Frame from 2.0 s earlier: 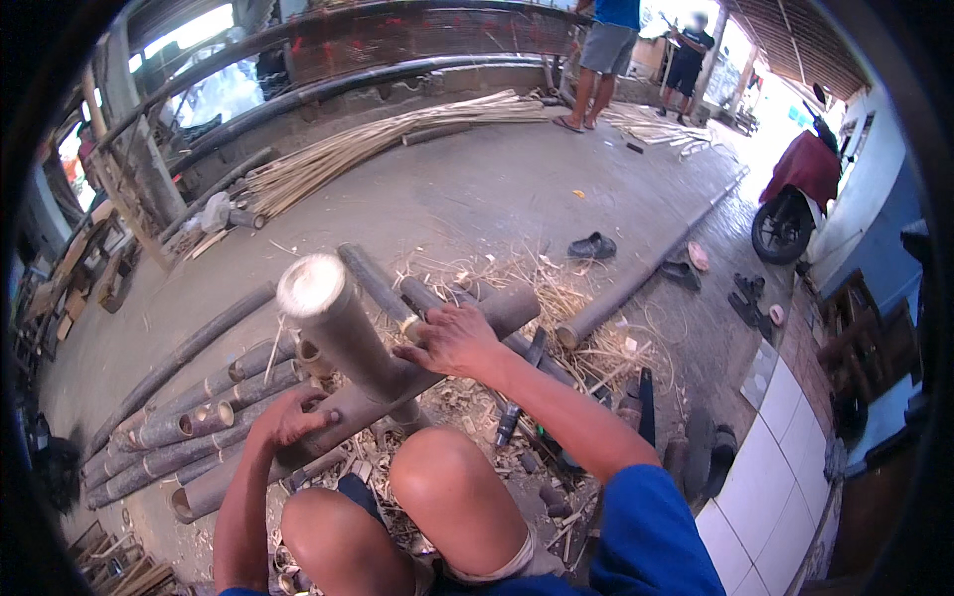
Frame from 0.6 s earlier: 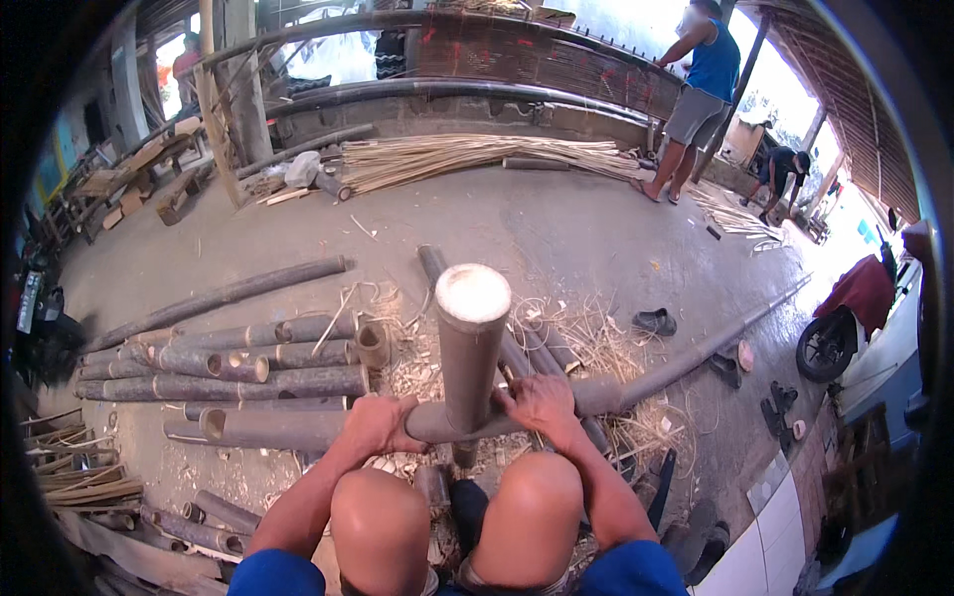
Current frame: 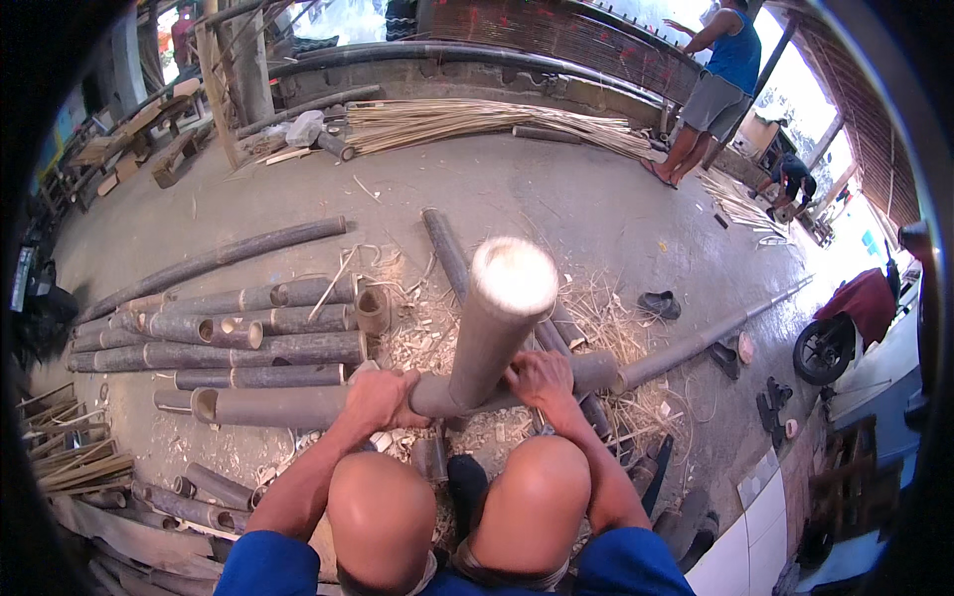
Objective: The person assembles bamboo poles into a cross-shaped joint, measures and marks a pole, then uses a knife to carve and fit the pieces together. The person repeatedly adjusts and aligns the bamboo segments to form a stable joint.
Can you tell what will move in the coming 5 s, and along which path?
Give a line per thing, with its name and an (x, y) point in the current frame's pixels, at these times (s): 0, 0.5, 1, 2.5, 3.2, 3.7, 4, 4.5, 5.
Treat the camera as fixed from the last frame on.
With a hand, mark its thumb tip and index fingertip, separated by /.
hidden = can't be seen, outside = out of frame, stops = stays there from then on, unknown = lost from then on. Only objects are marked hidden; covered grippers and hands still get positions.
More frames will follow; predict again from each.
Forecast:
long bamboo pole with carved holes: (405, 398) (407, 412) (408, 403) (410, 405) (421, 398) (420, 409) (414, 412) (417, 438) (382, 423)
short bamboo pole with closed end: (489, 340) (495, 359) (522, 314) (546, 317) (579, 280) (559, 295) (526, 311) (566, 418) (488, 313)
left hand: (425, 429)/(410, 388) (426, 432)/(410, 394) (431, 434)/(411, 391) (442, 429)/(423, 398) (448, 424)/(427, 394) (443, 434)/(423, 407) (441, 430)/(423, 407) (437, 451)/(429, 424) (410, 439)/(401, 406)
right hand: (493, 356)/(515, 365) (507, 377)/(520, 374) (516, 365)/(532, 364) (540, 393)/(534, 373) (545, 377)/(546, 358) (525, 380)/(527, 362) (514, 378)/(518, 362) (496, 401)/(497, 383) (453, 413)/(460, 363)

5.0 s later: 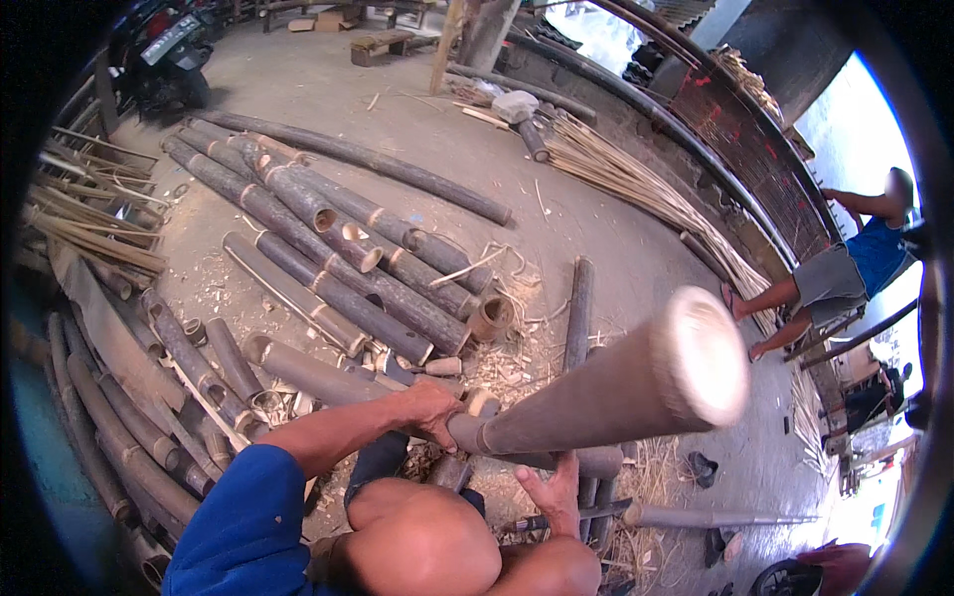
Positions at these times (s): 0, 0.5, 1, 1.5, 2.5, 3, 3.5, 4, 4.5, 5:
long bamboo pole with carved holes: (432, 420) (430, 421) (424, 430) (421, 406) (468, 419) (455, 412) (475, 427) (458, 412) (436, 398) (441, 395)
short bamboo pole with closed end: (596, 399) (536, 437) (586, 481) (622, 371) (540, 357) (553, 339) (507, 255) (693, 570) outside outside
left hand: (448, 452)/(458, 416) (448, 450)/(450, 412) (439, 465)/(447, 425) (431, 436)/(444, 395) (471, 366)/(477, 336) (474, 384)/(467, 334) (476, 328)/(474, 299) (453, 354)/(447, 347) (353, 379)/(362, 355) (384, 486)/(402, 464)
right hand: (515, 467)/(548, 426) (488, 443)/(542, 367) (497, 454)/(542, 381) (471, 404)/(503, 359) (466, 367)/(502, 316) (483, 373)/(531, 308) (515, 377)/(574, 293) (505, 546)/(513, 538) outside (559, 594)/outside

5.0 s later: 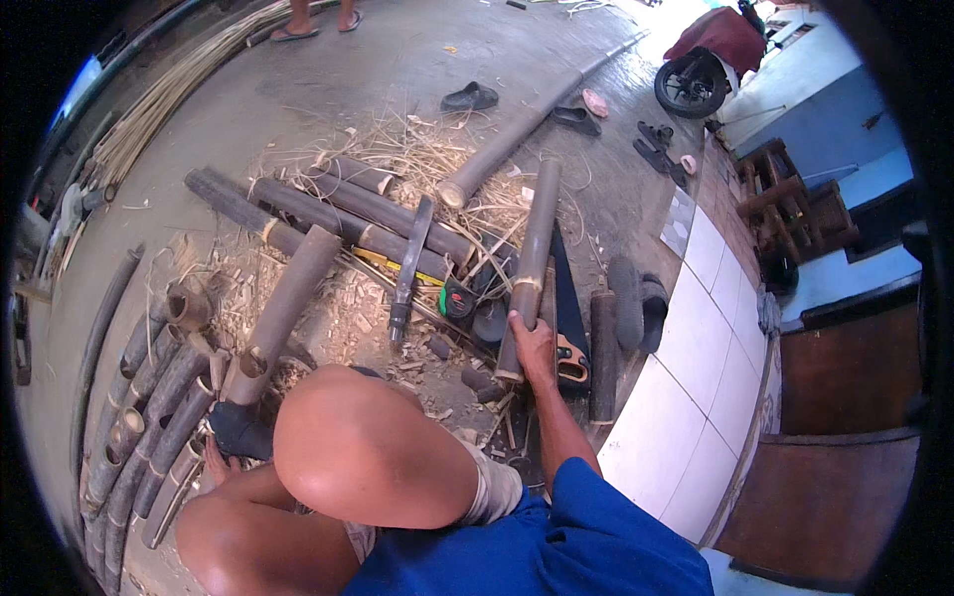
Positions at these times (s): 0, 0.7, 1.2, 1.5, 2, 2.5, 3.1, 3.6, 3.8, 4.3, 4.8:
long bamboo pole with carved holes: (247, 378) (246, 377) (272, 390) (287, 396) (281, 400) (287, 396) (287, 395) (296, 400) stops
short bamboo pole with closed end: (529, 276) (522, 272) (512, 273) (501, 255) stops
short carving knife with wooden handle: (228, 397) (228, 397) (228, 397) (228, 397) (228, 397) (228, 397) (228, 397) (228, 397) (239, 392) (255, 378) (306, 409)
left hand: (331, 457)/(309, 435) (282, 504)/(256, 484) (256, 462)/(228, 438) (268, 465)/(235, 439) (273, 459)/(236, 434) (279, 455)/(242, 432) (285, 451)/(246, 433) (295, 439)/(253, 421) stops
right hand: (513, 313)/(527, 321) (506, 330)/(525, 321) (451, 326)/(460, 304) (444, 349)/(450, 328) (438, 375)/(441, 355) (447, 362)/(448, 345) (557, 205)/(548, 192) (249, 383)/(237, 364) (264, 380)/(243, 367) (271, 388)/(274, 379) (313, 414)/(327, 410)

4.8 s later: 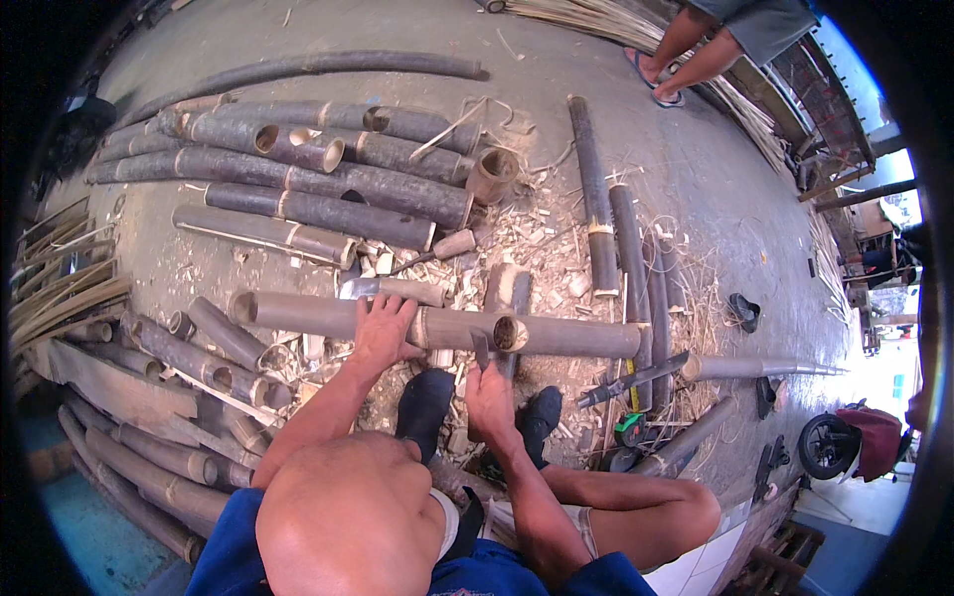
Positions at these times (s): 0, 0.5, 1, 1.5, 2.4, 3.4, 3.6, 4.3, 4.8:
long bamboo pole with carved holes: (450, 329) (450, 330) (449, 323) (459, 291) (520, 314) (487, 300) (488, 299) (478, 301) (478, 301)
short carving knife with wooden handle: (483, 365) (483, 371) (495, 400) (751, 426) (557, 467) stops
green and black tape measure: (630, 429) (630, 429) (630, 429) (630, 429) (630, 429) (607, 521) (586, 527) (544, 337) (529, 320)
left hand: (418, 356)/(411, 305) (416, 356)/(411, 307) (415, 348)/(409, 297) (416, 327)/(408, 273) (483, 239)/(507, 194) (521, 330)/(536, 282) (535, 322)/(544, 273) (540, 358)/(534, 325) (518, 338)/(521, 308)
right hand: (474, 370)/(480, 377) (470, 376)/(480, 384) (488, 390)/(479, 397) (742, 416)/(727, 402) (550, 450)/(567, 452) (606, 507)/(599, 500) (590, 527)/(572, 507) (542, 346)/(532, 330) (539, 330)/(525, 320)

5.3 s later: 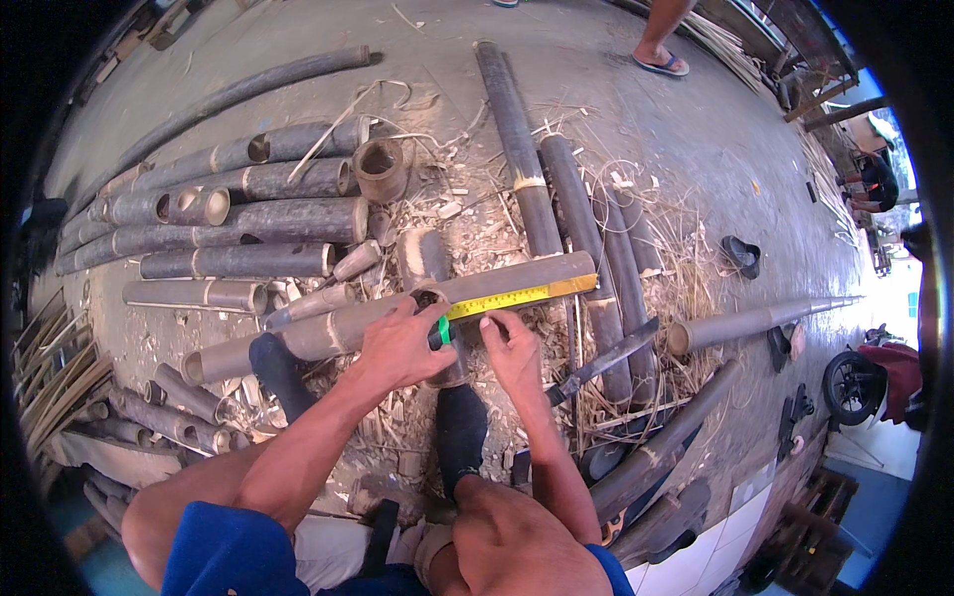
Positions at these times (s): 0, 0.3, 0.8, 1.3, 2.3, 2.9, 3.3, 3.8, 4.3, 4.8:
green and black tape measure: (438, 332) (440, 331) (439, 329) (442, 331) (445, 331) (446, 333) (445, 333) (469, 385) (491, 394) (491, 394)
left hand: (445, 354)/(441, 306) (448, 353)/(439, 306) (448, 351)/(438, 305) (448, 353)/(441, 306) (451, 362)/(441, 301) (451, 360)/(439, 304) (452, 360)/(441, 305) (471, 414)/(486, 356) (471, 331)/(456, 295) (456, 300)/(436, 279)
right hand: (482, 324)/(488, 313) (490, 303)/(504, 278) (555, 282)/(574, 263) (597, 270)/(599, 268) (585, 267)/(601, 257) (474, 297)/(489, 273) (472, 296)/(489, 274) (470, 298)/(488, 273) stops

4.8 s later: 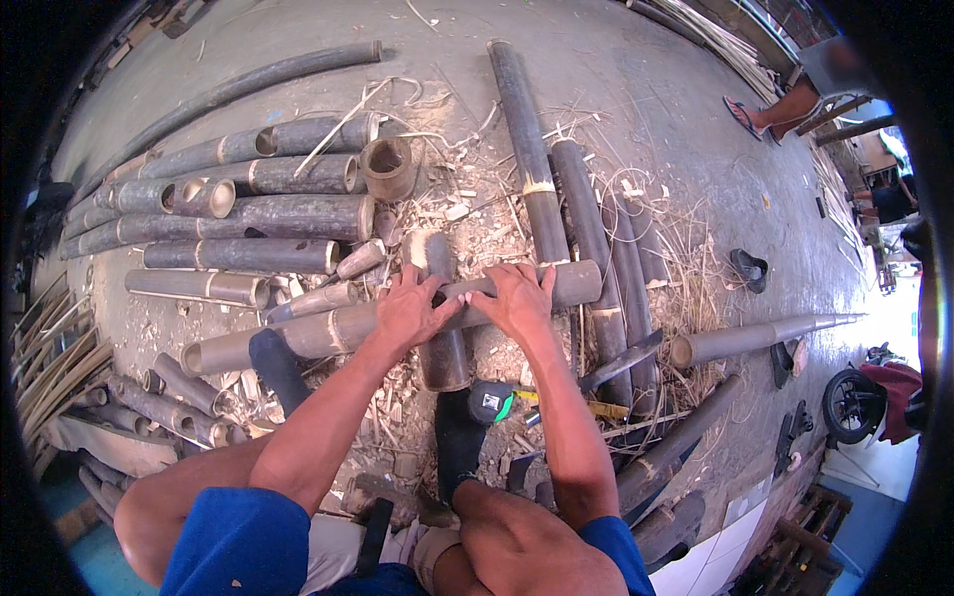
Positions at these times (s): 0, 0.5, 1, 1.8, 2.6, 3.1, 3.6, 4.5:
long bamboo pole with carved holes: (395, 316) (410, 312) (412, 307) (438, 305) (425, 310) (422, 307) (421, 307) (410, 314)
green and black tape measure: (490, 401) (501, 395) (583, 395) (635, 403) stops
hand saw with orange and black handle: hidden hidden (667, 489) (640, 495) (700, 489) (530, 389) (515, 379) (546, 366)
left hand: (460, 303)/(440, 281) (456, 310)/(433, 273) (442, 314)/(417, 279) (484, 301)/(456, 276) (500, 307)/(470, 288) (488, 302)/(468, 280) (482, 301)/(462, 286) (464, 337)/(457, 284)
right hand: (472, 299)/(490, 270) (455, 412)/(472, 378) (557, 413)/(551, 393) (572, 537)/(588, 526) (639, 548)/(644, 542) (520, 484)/(551, 451) (505, 462)/(533, 426) (544, 462)/(564, 425)

